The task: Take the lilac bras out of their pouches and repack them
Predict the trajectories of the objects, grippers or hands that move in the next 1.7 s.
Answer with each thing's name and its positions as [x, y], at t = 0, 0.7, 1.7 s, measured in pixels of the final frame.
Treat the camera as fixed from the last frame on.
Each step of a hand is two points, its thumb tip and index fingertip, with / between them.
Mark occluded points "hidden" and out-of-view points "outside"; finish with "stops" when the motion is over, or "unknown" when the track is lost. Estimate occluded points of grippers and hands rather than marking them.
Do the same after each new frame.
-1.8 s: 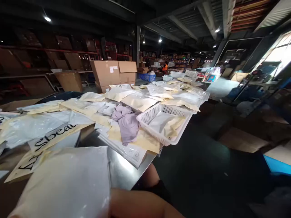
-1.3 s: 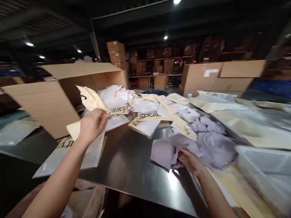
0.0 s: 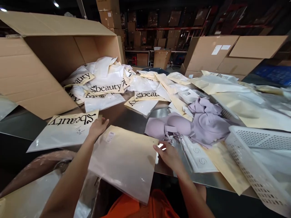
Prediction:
frosted pouch with cream edge and barcode label: [125, 160] [135, 150] [145, 146]
left hand: [109, 120]/[107, 120] [113, 120]/[109, 124] [112, 122]/[113, 123]
right hand: [155, 145]/[158, 144] [163, 138]/[166, 139] [182, 140]/[183, 143]

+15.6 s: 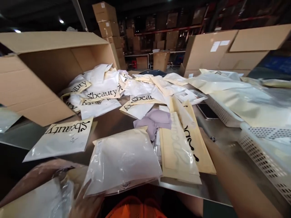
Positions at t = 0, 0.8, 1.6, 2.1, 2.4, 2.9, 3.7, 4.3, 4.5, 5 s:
frosted pouch with cream edge and barcode label: [124, 162] [121, 159] [104, 139] [138, 146] [135, 147] stops
black marker pen: hidden [154, 161] [163, 160] [163, 114] [172, 150] [154, 207] [151, 125] [146, 129] [148, 129] [157, 125]
left hand: [100, 196]/[108, 191] [98, 173]/[101, 175] [94, 93]/[89, 95] [119, 122]/[118, 122] [135, 158]/[138, 151] [132, 192]/[133, 192] [136, 165]/[132, 164] [133, 163]/[132, 164] stops

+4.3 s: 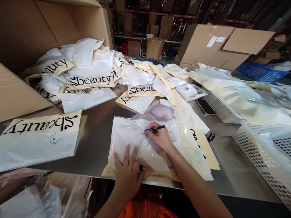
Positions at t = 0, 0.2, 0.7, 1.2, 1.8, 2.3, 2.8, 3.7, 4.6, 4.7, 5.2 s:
black marker pen: [156, 128] [157, 127] [169, 124] [162, 128] [164, 126] [182, 125] [176, 131] [183, 134] [183, 138] [179, 135] [186, 142]
left hand: [142, 168]/[139, 168] [142, 167]/[140, 168] [141, 168]/[139, 169] [141, 168]/[139, 168] [141, 168]/[139, 169] [139, 169]/[139, 170] [147, 175]/[150, 173] [146, 175]/[150, 171] [151, 171]/[153, 169] stops
right hand: [150, 131]/[149, 130] [151, 132]/[151, 131] [158, 129]/[159, 128] [157, 132]/[157, 130] [159, 131]/[159, 131] [169, 127]/[171, 127] [168, 132]/[167, 131] [173, 132]/[173, 132] [176, 136]/[174, 135] [173, 133]/[171, 131] [179, 141]/[176, 139]

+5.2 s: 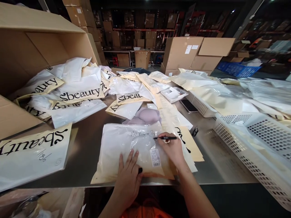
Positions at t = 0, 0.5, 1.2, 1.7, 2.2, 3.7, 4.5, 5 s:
frosted pouch with cream edge and barcode label: [131, 153] [131, 153] [130, 153] [168, 128] [222, 92] [203, 110] stops
black marker pen: [166, 138] [170, 166] hidden hidden [67, 142] hidden hidden hidden
lilac bra: [145, 116] [145, 116] [145, 116] [145, 116] [145, 116] [149, 122] [135, 121] [131, 146]
right hand: [160, 138]/[158, 137] [158, 166]/[157, 165] [159, 142]/[163, 138] unknown

